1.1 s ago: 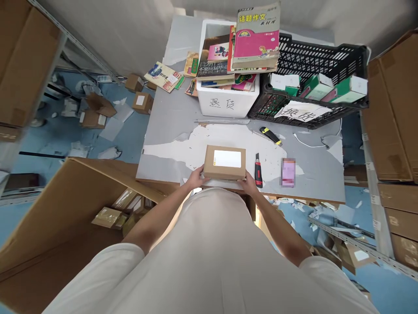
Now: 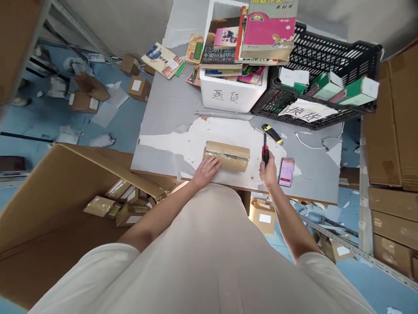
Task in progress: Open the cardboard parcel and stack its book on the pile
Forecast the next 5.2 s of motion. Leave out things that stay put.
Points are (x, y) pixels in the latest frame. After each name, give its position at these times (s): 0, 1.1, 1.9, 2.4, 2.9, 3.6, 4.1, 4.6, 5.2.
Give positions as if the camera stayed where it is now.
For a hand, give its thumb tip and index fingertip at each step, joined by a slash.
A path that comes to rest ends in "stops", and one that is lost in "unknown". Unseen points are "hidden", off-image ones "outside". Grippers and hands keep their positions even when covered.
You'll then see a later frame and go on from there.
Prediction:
small cardboard parcel box: (227, 156) (226, 156) (226, 156) (228, 154) (229, 156) (232, 156) (232, 156) (230, 154) (230, 148)
red and black utility knife: hidden (232, 159) (267, 170) (268, 177) (258, 165) (271, 171) (260, 172) (272, 173) (249, 144)
left hand: (217, 171)/(221, 165) (213, 167)/(222, 163) (213, 167)/(221, 163) (224, 165)/(221, 155) (224, 163)/(217, 143) (225, 166)/(222, 143) (225, 167)/(224, 145) (225, 158)/(221, 141) (221, 165)/(214, 157)

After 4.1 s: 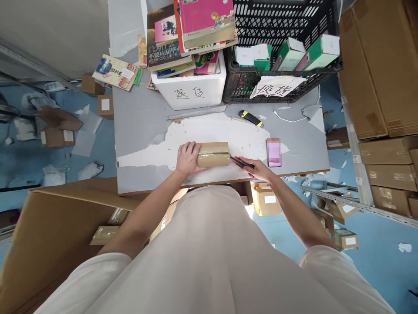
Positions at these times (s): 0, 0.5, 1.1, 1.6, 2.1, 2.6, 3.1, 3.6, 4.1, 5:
small cardboard parcel box: (212, 154) (209, 153) (207, 147) (205, 149) (207, 147) (211, 147) (205, 146) (211, 146) (210, 144) (205, 147)
red and black utility knife: (242, 163) (252, 162) (224, 138) (206, 135) (206, 140) (233, 172) (236, 142) (240, 157) (238, 152) (236, 149)
left hand: (208, 167)/(201, 145) (205, 159)/(197, 142) (202, 166)/(194, 160) (197, 167)/(198, 128) (208, 164)/(197, 129) (208, 161)/(197, 129) (193, 159)/(184, 145) (204, 163)/(199, 132) (204, 160)/(198, 132) (195, 161)/(182, 145)
right hand: (242, 169)/(237, 158) (248, 170)/(248, 165) (221, 145)/(224, 141) (212, 146)/(208, 131) (211, 157)/(207, 136) (235, 183)/(234, 166) (233, 142)/(237, 139) (239, 161)/(242, 148) (240, 159)/(237, 146) (228, 157)/(232, 152)

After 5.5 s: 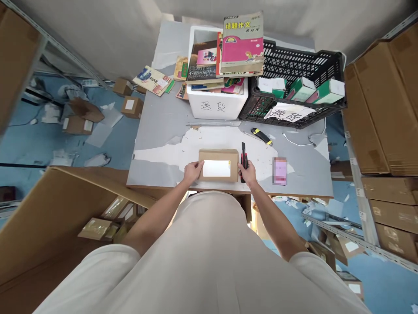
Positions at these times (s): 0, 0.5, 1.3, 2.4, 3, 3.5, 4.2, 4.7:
small cardboard parcel box: (218, 166) (218, 166) (218, 163) (223, 164) (228, 161) (231, 157) stops
red and black utility knife: (244, 160) (242, 173) (241, 153) (242, 171) (267, 174) (261, 171) (259, 168) (258, 181)
left hand: (203, 161)/(202, 167) (205, 181)/(201, 171) (206, 174)/(213, 171) (209, 174)/(215, 172) (217, 170)/(220, 166) (226, 168)/(225, 145) stops
right hand: (238, 163)/(242, 164) (233, 182)/(239, 179) (237, 161)/(238, 154) (257, 178)/(237, 170) (278, 185)/(266, 172) (262, 177)/(262, 165) (261, 178)/(260, 165) (266, 190)/(261, 177)

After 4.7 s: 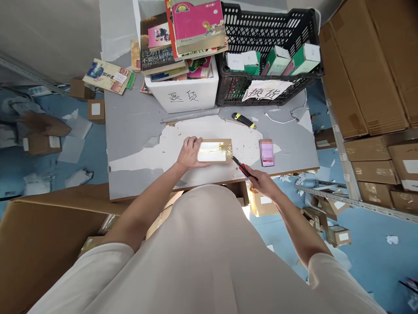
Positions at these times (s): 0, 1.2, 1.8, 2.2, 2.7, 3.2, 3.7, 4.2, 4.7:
small cardboard parcel box: (214, 151) (215, 144) (208, 148) (208, 149) (208, 153) (208, 158) (208, 154) stops
red and black utility knife: (244, 170) hidden (230, 145) (235, 155) (238, 161) (238, 173) (246, 164) (240, 165) (240, 165)
left hand: (208, 165)/(201, 139) (211, 132)/(209, 120) (201, 157)/(192, 136) (206, 162)/(194, 139) (207, 165)/(194, 142) (206, 171)/(193, 148) (205, 166)/(192, 146) (199, 165)/(199, 157) (200, 172)/(198, 162)

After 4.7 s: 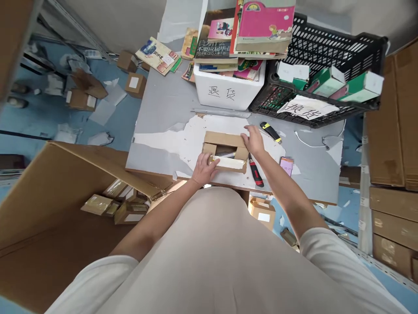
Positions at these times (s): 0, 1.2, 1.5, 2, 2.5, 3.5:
small cardboard parcel box: (225, 152) (224, 142) (223, 144) (224, 143) (226, 156) (235, 153)
yellow and blue cartoon book: hidden (225, 144) (225, 144) (218, 145) (223, 127) (180, 140)
white foam wrapping sheet: (227, 154) (227, 154) (227, 154) (207, 149) (215, 133) (140, 164)
left hand: (217, 169)/(217, 158) (215, 151)/(214, 147) (214, 158)/(201, 139) (212, 155)/(201, 136) (211, 158)/(205, 137) (180, 127)/(185, 129)
right hand: (243, 135)/(243, 129) (241, 153)/(242, 155) (240, 151)/(241, 146) (241, 138)/(238, 138) (262, 125)/(261, 124) (249, 113)/(251, 103)

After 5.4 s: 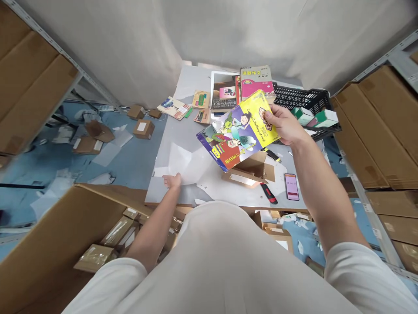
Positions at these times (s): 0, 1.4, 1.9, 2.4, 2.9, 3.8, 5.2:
yellow and blue cartoon book: (239, 131) (241, 148) (241, 152) (240, 149) (241, 152) (261, 84) (262, 84)
white foam wrapping sheet: hidden (187, 167) (187, 167) (187, 167) (187, 167) (187, 167) (202, 157)
right hand: (263, 112)/(257, 114) (261, 127)/(258, 126) (270, 128)/(260, 128) (263, 131)/(257, 124) (255, 130)/(252, 126) (272, 88)/(272, 90) (271, 190)/(271, 188)

